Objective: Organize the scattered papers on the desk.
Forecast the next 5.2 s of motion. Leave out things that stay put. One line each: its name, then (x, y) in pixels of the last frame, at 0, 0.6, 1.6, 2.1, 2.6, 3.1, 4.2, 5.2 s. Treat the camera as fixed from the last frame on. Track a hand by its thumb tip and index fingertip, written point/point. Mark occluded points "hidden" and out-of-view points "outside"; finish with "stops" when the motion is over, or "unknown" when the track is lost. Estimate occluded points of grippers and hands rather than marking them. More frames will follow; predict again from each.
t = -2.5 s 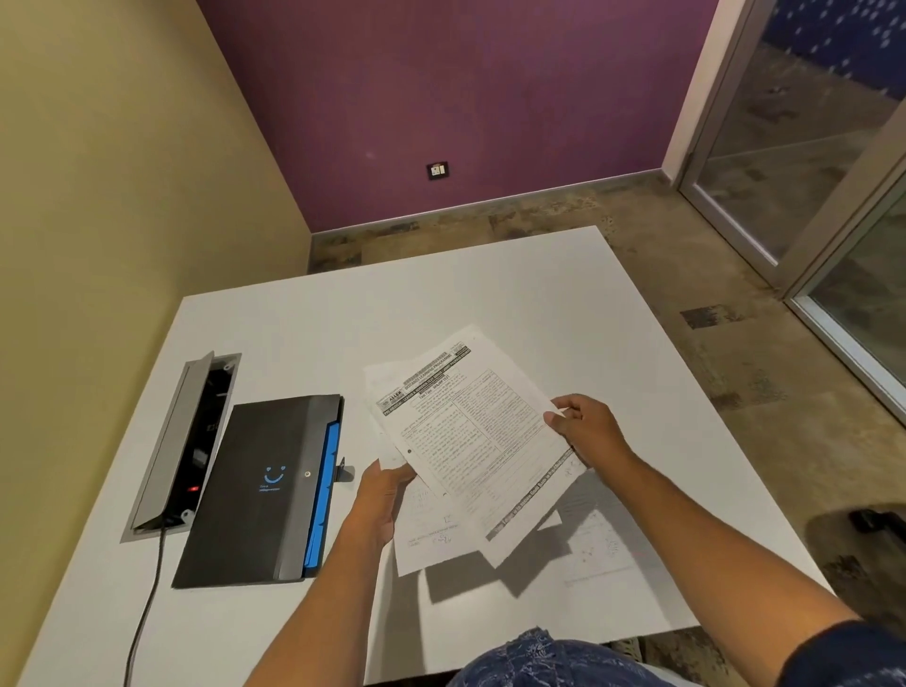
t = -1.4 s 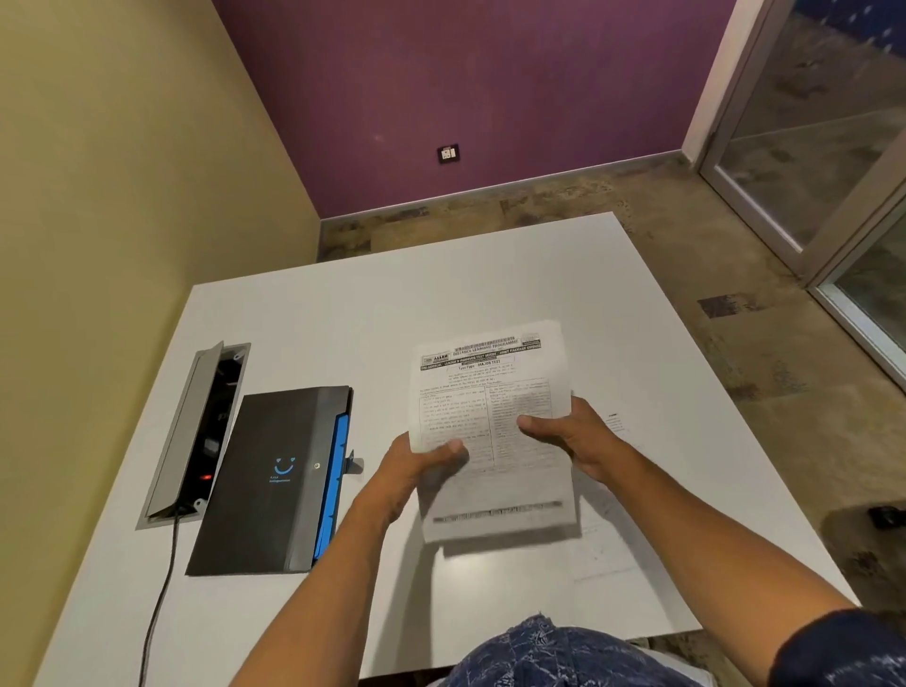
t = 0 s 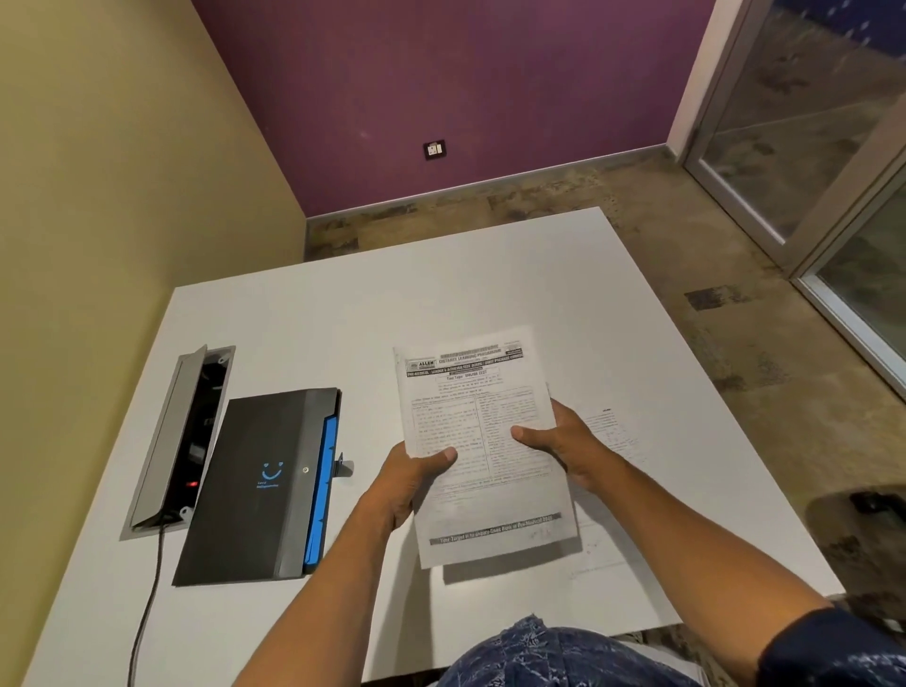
printed sheet with dark header: (484, 446) (457, 469) (475, 536) (489, 558) hidden hidden hidden hidden
worksheet with handwritten notes: (606, 524) (592, 484) (485, 418) (486, 441) (489, 424) (491, 450) (494, 467) (494, 452)
left hand: (458, 460)/(456, 438) (427, 479)/(424, 459) (435, 457)/(443, 449) (432, 430)/(450, 448) (464, 462)/(454, 427) (461, 484)/(448, 448) (446, 494)/(445, 486) (426, 471)/(418, 462)
right hand: (509, 434)/(510, 408) (603, 492)/(652, 477) (526, 416)/(531, 410) (513, 433)/(509, 405) (518, 443)/(521, 405) (519, 469)/(526, 432) (541, 460)/(543, 445) (502, 454)/(511, 423)

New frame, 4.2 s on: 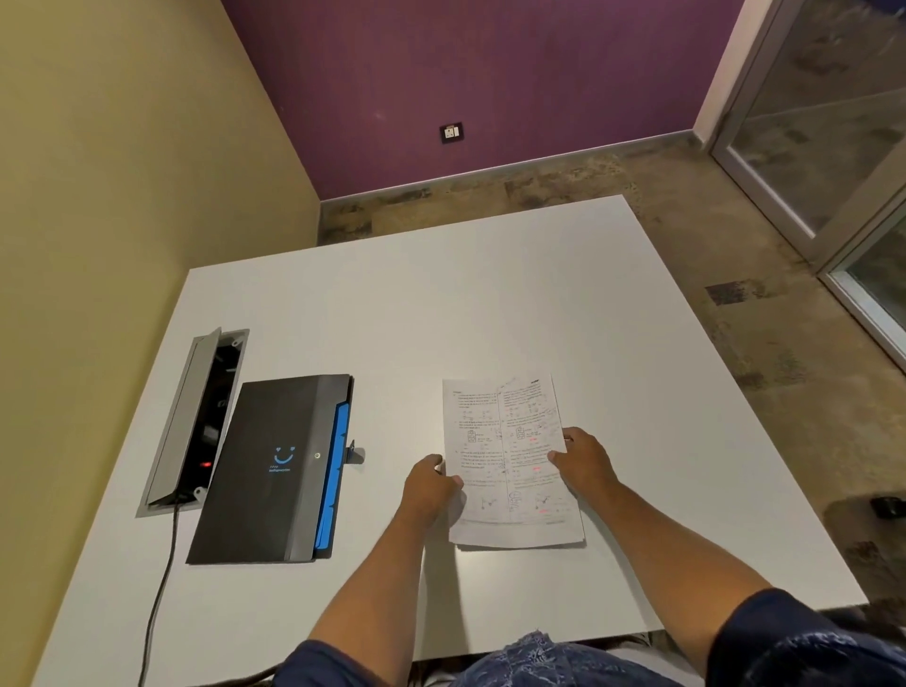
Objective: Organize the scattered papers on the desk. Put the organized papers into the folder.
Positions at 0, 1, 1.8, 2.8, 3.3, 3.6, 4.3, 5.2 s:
black and blue accordion folder: (276, 466) (276, 466) (262, 464) (246, 451) (330, 434) (337, 434) (353, 448) (373, 448)
left hand: (457, 485)/(456, 477) (438, 462)/(430, 452) (329, 489)/(298, 457) (298, 465)/(273, 429) (307, 426)/(303, 391) (273, 428)/(271, 378) (303, 434)/(307, 389) (344, 434)/(343, 388)
right hand: (554, 455)/(557, 439) (515, 447)/(525, 416) (348, 453)/(361, 425) (338, 437)/(340, 437) (373, 408)/(372, 419) (395, 401)/(389, 412) (411, 436)/(422, 443) (519, 466)/(576, 459)

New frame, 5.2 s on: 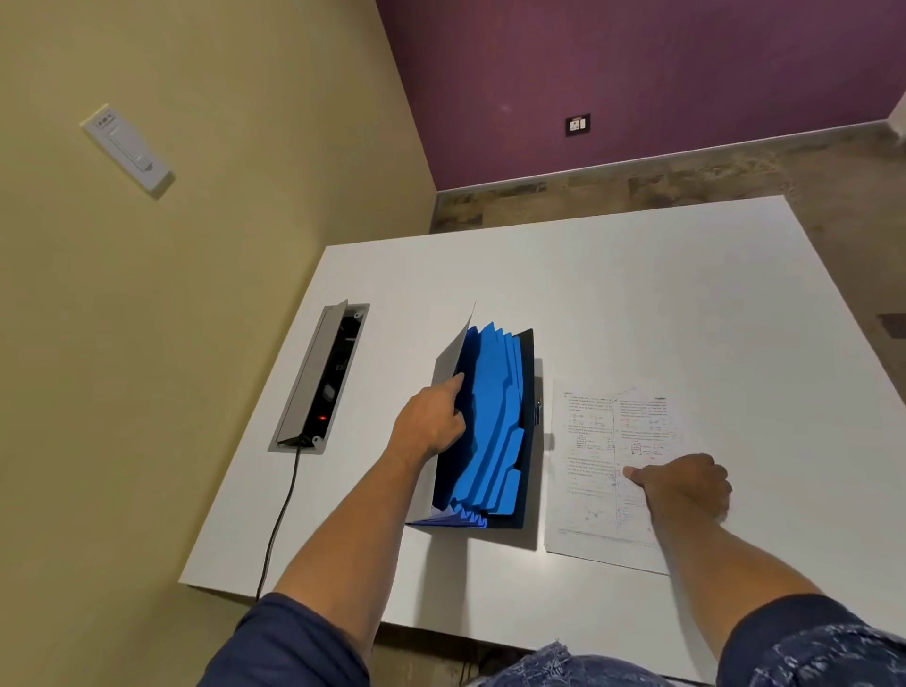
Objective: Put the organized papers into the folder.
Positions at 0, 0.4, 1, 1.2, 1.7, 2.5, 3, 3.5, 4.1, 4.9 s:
worksheet with handwritten notes: (612, 475) (615, 475) (615, 473) (614, 473) (612, 447) (553, 393) (524, 422) (517, 412) (493, 416) hidden
black and blue accordion folder: (481, 428) (484, 429) (484, 435) (481, 434) (481, 433) (471, 437) (452, 435) (470, 448) (503, 433) (522, 459)
left hand: (453, 411)/(456, 367) (457, 411)/(460, 368) (457, 416)/(462, 374) (454, 416)/(458, 374) (451, 412)/(460, 370) (438, 414)/(456, 361) (436, 409)/(449, 351) (456, 414)/(471, 361) (463, 417)/(479, 361) (544, 461)/(558, 407)
right hand: (622, 477)/(690, 483) (637, 472)/(681, 485) (644, 475)/(675, 483) (640, 473)/(666, 480) (648, 436)/(649, 420) (590, 375)/(590, 362) (552, 385)/(545, 370) (550, 370)/(545, 366) (491, 413)/(502, 391) (619, 456)/(611, 453)

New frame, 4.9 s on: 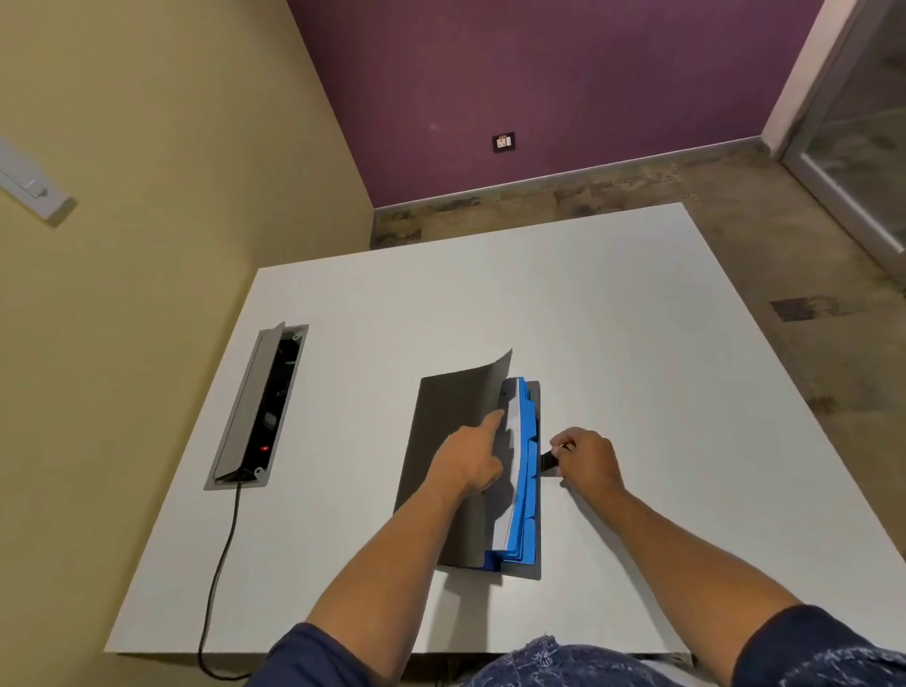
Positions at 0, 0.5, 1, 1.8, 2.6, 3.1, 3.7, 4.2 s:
black and blue accordion folder: (470, 465) (505, 471) (507, 471) (507, 472) (504, 467) (448, 398) (394, 329) (383, 315)
left hand: (490, 463)/(500, 410) (519, 512)/(525, 464) (510, 531)/(523, 482) (511, 523)/(525, 481) (478, 494)/(438, 494) (408, 424)/(401, 424) (380, 391)/(352, 358) (344, 377)/(342, 360)
right hand: (560, 451)/(553, 449) (597, 453)/(592, 440) (562, 476)/(562, 471) (562, 476)/(557, 472) (545, 462)/(562, 474) (496, 414)/(508, 383) (431, 348)/(448, 331) (418, 367)/(415, 335)

